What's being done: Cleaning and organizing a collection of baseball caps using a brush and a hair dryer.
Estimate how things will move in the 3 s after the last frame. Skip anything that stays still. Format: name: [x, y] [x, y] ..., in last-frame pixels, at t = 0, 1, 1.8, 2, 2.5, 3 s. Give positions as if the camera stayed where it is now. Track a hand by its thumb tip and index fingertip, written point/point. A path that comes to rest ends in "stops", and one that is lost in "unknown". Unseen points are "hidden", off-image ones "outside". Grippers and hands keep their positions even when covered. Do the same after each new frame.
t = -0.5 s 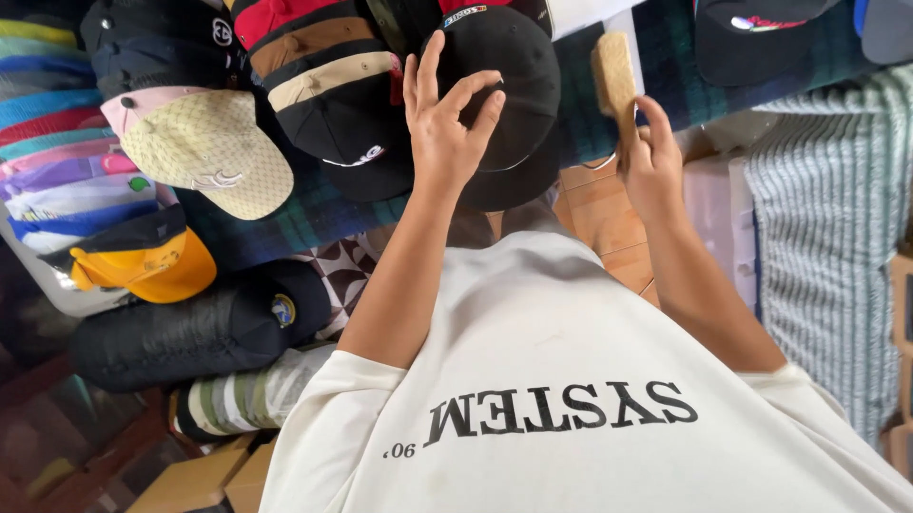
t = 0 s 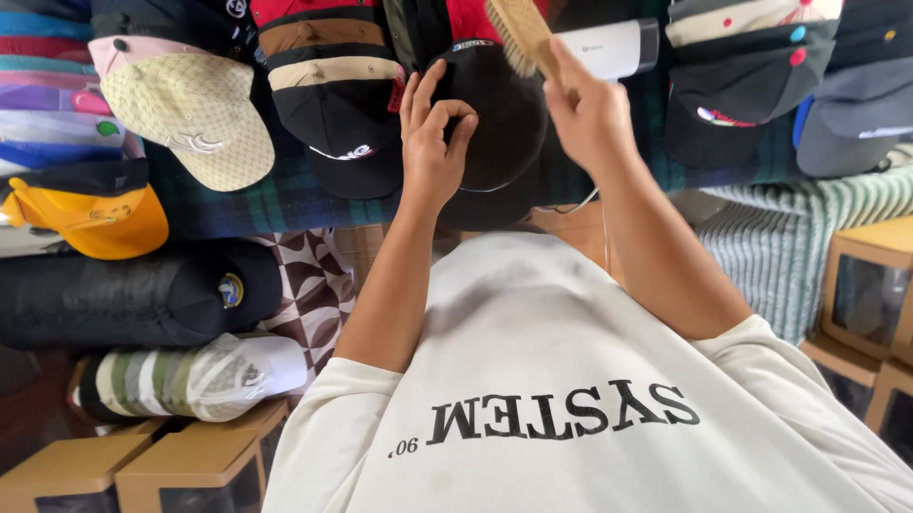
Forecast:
wooden bristle brush: [534, 43] [579, 195] [523, 44] [527, 33] [579, 151] [567, 184]
left hand: [470, 115]/[472, 115] [480, 112]/[474, 88] [459, 59]/[453, 41] [454, 60]/[450, 47] [462, 61]/[458, 48] [541, 91]/[534, 64]
right hand: [552, 91]/[555, 47] [591, 218]/[590, 191] [546, 90]/[541, 55] [558, 66]/[545, 32] [593, 183]/[588, 158] [573, 226]/[570, 198]

